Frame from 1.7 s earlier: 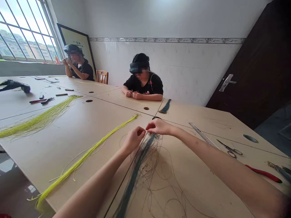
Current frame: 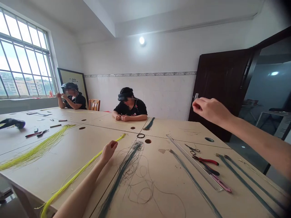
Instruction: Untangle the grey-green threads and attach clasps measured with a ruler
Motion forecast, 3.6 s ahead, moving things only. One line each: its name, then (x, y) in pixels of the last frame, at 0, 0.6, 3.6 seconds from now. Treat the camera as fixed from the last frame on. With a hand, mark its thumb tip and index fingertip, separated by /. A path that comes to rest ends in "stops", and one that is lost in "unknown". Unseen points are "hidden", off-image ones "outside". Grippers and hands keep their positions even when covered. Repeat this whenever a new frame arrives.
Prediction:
single grey-green thread: (155, 124) (186, 165) (175, 152)
left hand: (119, 143)/(118, 145) (180, 160)/(185, 167) unknown
right hand: (194, 107)/(194, 108) (192, 162)/(186, 166) (175, 150)/(175, 151)

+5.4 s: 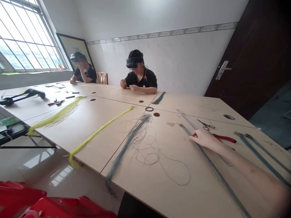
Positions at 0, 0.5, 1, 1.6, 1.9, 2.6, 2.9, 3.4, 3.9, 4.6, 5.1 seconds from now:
right hand: (192, 137)/(194, 139) (193, 137)/(195, 139) (194, 134)/(194, 135) (170, 126)/(171, 129) (156, 117)/(155, 119) (154, 116)/(147, 116) (147, 111)/(146, 112) (146, 113)/(145, 113) (146, 113)/(146, 113) (145, 112)/(145, 113) (145, 110)/(145, 111)

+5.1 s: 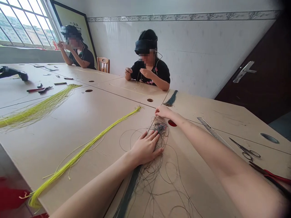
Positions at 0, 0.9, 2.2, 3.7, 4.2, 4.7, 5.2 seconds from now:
right hand: (156, 115)/(155, 115) (156, 118)/(155, 119) stops

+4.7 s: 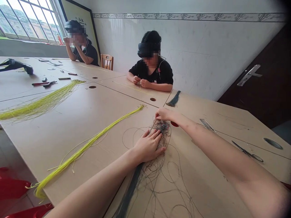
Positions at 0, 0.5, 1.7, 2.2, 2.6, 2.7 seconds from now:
single grey-green thread: (156, 120) (155, 119) hidden hidden hidden outside

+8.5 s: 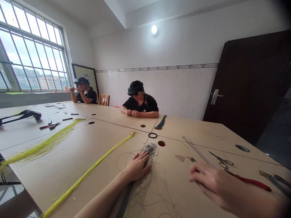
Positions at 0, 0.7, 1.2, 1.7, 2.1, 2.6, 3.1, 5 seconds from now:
right hand: (200, 184)/(191, 185) (146, 142)/(145, 143) (145, 139)/(144, 139) (142, 143)/(145, 142) (145, 143)/(145, 143) (142, 141)/(143, 140) (141, 142)/(143, 142) (139, 139)/(142, 139)

